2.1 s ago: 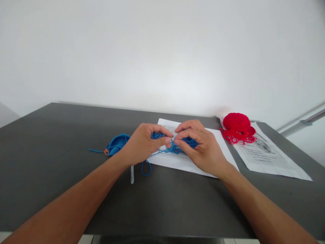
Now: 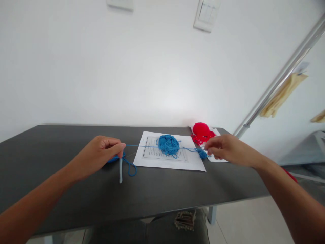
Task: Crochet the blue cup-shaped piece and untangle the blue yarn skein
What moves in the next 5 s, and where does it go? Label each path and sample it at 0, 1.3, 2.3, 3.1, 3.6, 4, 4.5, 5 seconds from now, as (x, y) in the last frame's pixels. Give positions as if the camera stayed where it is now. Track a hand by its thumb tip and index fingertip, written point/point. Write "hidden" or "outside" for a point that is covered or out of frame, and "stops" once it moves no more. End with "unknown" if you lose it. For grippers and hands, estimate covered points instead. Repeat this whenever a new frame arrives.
tangle of loose blue yarn: (202, 153) (155, 163) (159, 154) (157, 165) (156, 166) (153, 164) (154, 160) (156, 159)
right hand: (205, 149)/(204, 149) (177, 170)/(180, 170) (203, 153)/(207, 149) (148, 163)/(155, 165) (164, 158)/(165, 162) (155, 166)/(156, 165) (164, 156)/(166, 161) (170, 143)/(172, 149)

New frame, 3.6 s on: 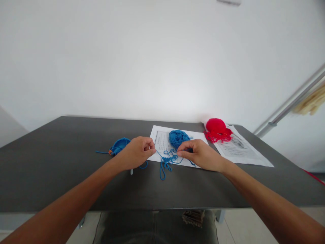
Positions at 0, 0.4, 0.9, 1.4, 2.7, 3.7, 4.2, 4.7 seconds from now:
tangle of loose blue yarn: (167, 161) (164, 159) (165, 155) (167, 154) (160, 126) (152, 124) (154, 120) (151, 123)
left hand: (156, 151)/(153, 155) (158, 147)/(153, 151) (148, 150)/(146, 153) (162, 155)/(164, 154) (162, 126)/(160, 123) (153, 117)/(148, 124) (148, 116)/(146, 122) (143, 117)/(140, 120)
right hand: (175, 154)/(176, 159) (166, 161)/(166, 160) (175, 152)/(177, 157) (182, 139)/(185, 145) (161, 130)/(161, 131) (209, 98)/(204, 97) unknown

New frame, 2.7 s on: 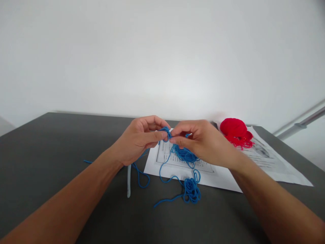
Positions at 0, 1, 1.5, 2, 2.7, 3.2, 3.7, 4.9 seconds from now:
tangle of loose blue yarn: (168, 134) (157, 129) (159, 124) (155, 127) (163, 145) (160, 147) (156, 143) (167, 174)
left hand: (171, 136)/(169, 130) (158, 119)/(150, 129) (151, 118)/(147, 127) (144, 119)/(139, 124) (166, 146)/(166, 143) (159, 131)/(157, 143) (157, 128)/(157, 130) (160, 173)/(158, 169)
right hand: (170, 139)/(169, 140) (246, 93)/(242, 92) unknown

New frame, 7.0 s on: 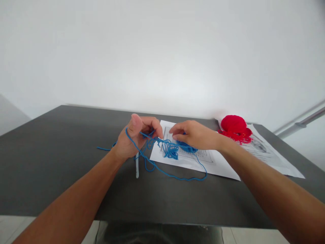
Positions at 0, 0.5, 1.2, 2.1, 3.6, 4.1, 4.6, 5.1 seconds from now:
blue yarn skein: (187, 145) (187, 145) (187, 145) (187, 145) (187, 145) (188, 140) (189, 141) (185, 138)
tangle of loose blue yarn: (167, 146) (163, 141) (163, 141) (155, 136) (154, 124) (157, 129) (160, 131) (156, 130)
left hand: (134, 107)/(162, 140) (131, 102)/(162, 134) (125, 99)/(161, 132) (122, 98)/(161, 131) (118, 98)/(150, 116) (120, 99)/(150, 116) (119, 101)/(149, 116) (118, 100)/(147, 114)
right hand: (174, 139)/(169, 139) (167, 165)/(167, 154) (221, 138)/(220, 134) (217, 67)/(226, 66) (174, 159)/(169, 165) (262, 114)/(272, 112) (239, 89)/(250, 111) (169, 163)/(170, 145)

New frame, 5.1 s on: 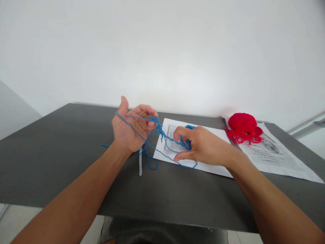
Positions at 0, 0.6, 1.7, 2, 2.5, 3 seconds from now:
tangle of loose blue yarn: (159, 128) (160, 127) (184, 119) (179, 132) (181, 122) (167, 142)
left hand: (121, 97)/(150, 111) (121, 96)/(148, 111) (139, 103)/(145, 120) (139, 103)/(142, 121) (114, 102)/(127, 112) (111, 99)/(125, 108)
right hand: (173, 161)/(174, 144) (165, 145)/(171, 151) (234, 99)/(247, 116) (266, 95)/(269, 112) outside (200, 116)/(205, 116)

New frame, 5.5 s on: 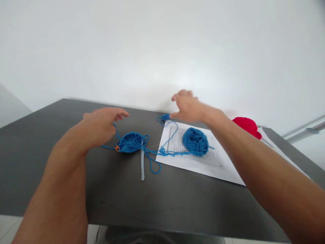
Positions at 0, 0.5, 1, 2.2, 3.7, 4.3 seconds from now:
tangle of loose blue yarn: hidden (167, 150) (199, 124) (196, 135) (182, 136) (184, 137)

